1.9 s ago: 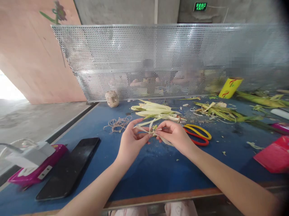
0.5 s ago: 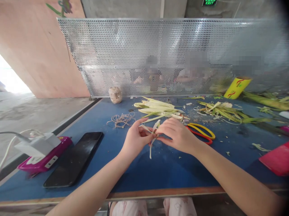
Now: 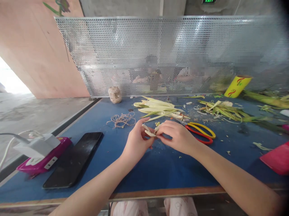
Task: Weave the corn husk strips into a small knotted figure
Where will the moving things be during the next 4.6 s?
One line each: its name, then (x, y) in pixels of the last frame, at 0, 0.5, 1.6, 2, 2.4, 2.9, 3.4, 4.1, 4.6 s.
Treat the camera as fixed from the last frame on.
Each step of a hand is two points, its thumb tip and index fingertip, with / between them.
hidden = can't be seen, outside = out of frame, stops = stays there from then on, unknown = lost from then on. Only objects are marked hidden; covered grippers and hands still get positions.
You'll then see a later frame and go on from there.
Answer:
left hand: (158, 137)/(150, 120) (155, 136)/(148, 115) (156, 137)/(144, 115) (154, 142)/(145, 116) (158, 141)/(149, 116) (154, 142)/(149, 119) (157, 140)/(140, 116) (157, 140)/(144, 117) (157, 139)/(145, 117)
right hand: (159, 136)/(158, 139) (157, 134)/(159, 136) (158, 137)/(158, 139) (157, 139)/(153, 140) (158, 137)/(160, 135) (156, 138)/(155, 134) (161, 136)/(161, 137) (162, 142)/(161, 141) (160, 141)/(160, 142)

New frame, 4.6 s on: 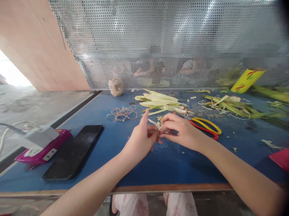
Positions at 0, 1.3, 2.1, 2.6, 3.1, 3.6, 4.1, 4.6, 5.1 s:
small knotted corn husk figure: (159, 128) (161, 122) (160, 120) (160, 121) (158, 120) (160, 125) (161, 121) (159, 128) (159, 126)
left hand: (160, 133)/(146, 110) (159, 122)/(143, 105) (153, 118)/(137, 100) (156, 119)/(141, 103) (154, 119)/(144, 104) (156, 122)/(137, 98) (160, 121)/(140, 100) (158, 117)/(138, 100) (162, 128)/(146, 108)
right hand: (162, 136)/(162, 137) (160, 133)/(159, 134) (160, 134)/(160, 136) (159, 129)/(156, 131) (159, 127)/(162, 115) (160, 131)/(155, 125) (161, 123)/(161, 124) (158, 126)/(158, 130) (159, 127)/(159, 128)

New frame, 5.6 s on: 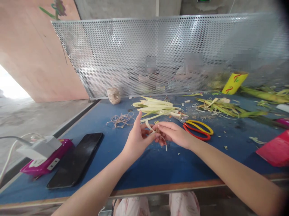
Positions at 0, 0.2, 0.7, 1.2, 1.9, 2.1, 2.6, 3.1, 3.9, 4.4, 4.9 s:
left hand: (160, 133)/(141, 112) (157, 131)/(142, 113) (156, 130)/(141, 110) (157, 128)/(141, 110) (155, 125)/(136, 107) (157, 126)/(138, 107) (156, 126)/(135, 107) (161, 133)/(137, 106) (157, 130)/(142, 110) (156, 129)/(143, 109) (154, 124)/(141, 108)
right hand: (155, 126)/(153, 132) (156, 126)/(155, 127) (158, 127)/(161, 128) (162, 119)/(162, 120) (155, 129)/(155, 131) (155, 129)/(157, 132) (155, 127)/(155, 128) (155, 126)/(156, 128) (159, 132)/(156, 114) (160, 131)/(156, 113) (161, 128)/(157, 116)

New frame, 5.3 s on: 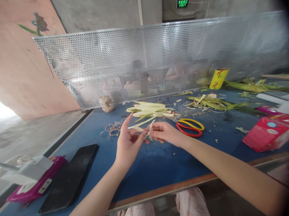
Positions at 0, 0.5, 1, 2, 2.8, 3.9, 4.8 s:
left hand: (148, 131)/(133, 115) (148, 132)/(133, 114) (145, 129)/(127, 115) (151, 134)/(138, 117) (149, 134)/(136, 117) (145, 128)/(138, 119) (153, 136)/(141, 122)
right hand: (148, 134)/(147, 134) (147, 136)/(146, 136) (147, 138)/(149, 137) (150, 128)/(152, 129) (149, 130)/(143, 128) (151, 126)/(144, 130) (151, 124)/(146, 125)

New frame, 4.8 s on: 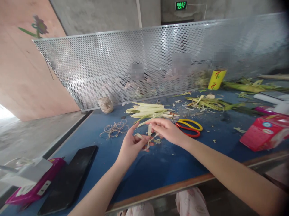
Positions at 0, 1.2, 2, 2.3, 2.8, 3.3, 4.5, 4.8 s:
small knotted corn husk figure: (150, 137) (148, 133) (148, 136) (149, 135) (148, 135) (146, 134) stops
left hand: (151, 137)/(139, 123) (149, 137)/(132, 119) (147, 134)/(131, 119) (146, 134)/(132, 120) (150, 137)/(132, 121) (145, 131)/(129, 121) (145, 136)/(130, 117) (146, 136)/(131, 117)
right hand: (150, 125)/(145, 127) (149, 133)/(149, 132) (148, 136)/(146, 137) (147, 139)/(149, 139) (145, 142)/(151, 143) (145, 135)/(148, 141) (149, 137)/(144, 129) (150, 134)/(145, 126)

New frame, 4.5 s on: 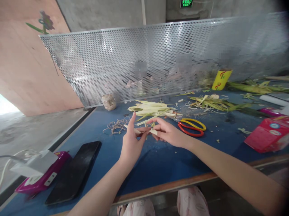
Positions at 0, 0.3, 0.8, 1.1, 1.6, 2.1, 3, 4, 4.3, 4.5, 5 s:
left hand: (149, 133)/(134, 114) (150, 132)/(135, 114) (148, 130)/(134, 119) (149, 132)/(138, 122) (149, 131)/(130, 113) (149, 131)/(131, 113) (149, 131)/(135, 119) (152, 137)/(133, 118) (153, 140)/(134, 118) (153, 141)/(136, 118) (154, 136)/(136, 118)
right hand: (153, 134)/(148, 126) (154, 131)/(149, 123) (157, 135)/(149, 133) (154, 138)/(150, 140) (152, 132)/(152, 133) (150, 127)/(156, 127) (152, 134)/(152, 134) (152, 136)/(151, 137) (153, 133)/(152, 136) (152, 132)/(153, 134) (151, 135)/(151, 130)

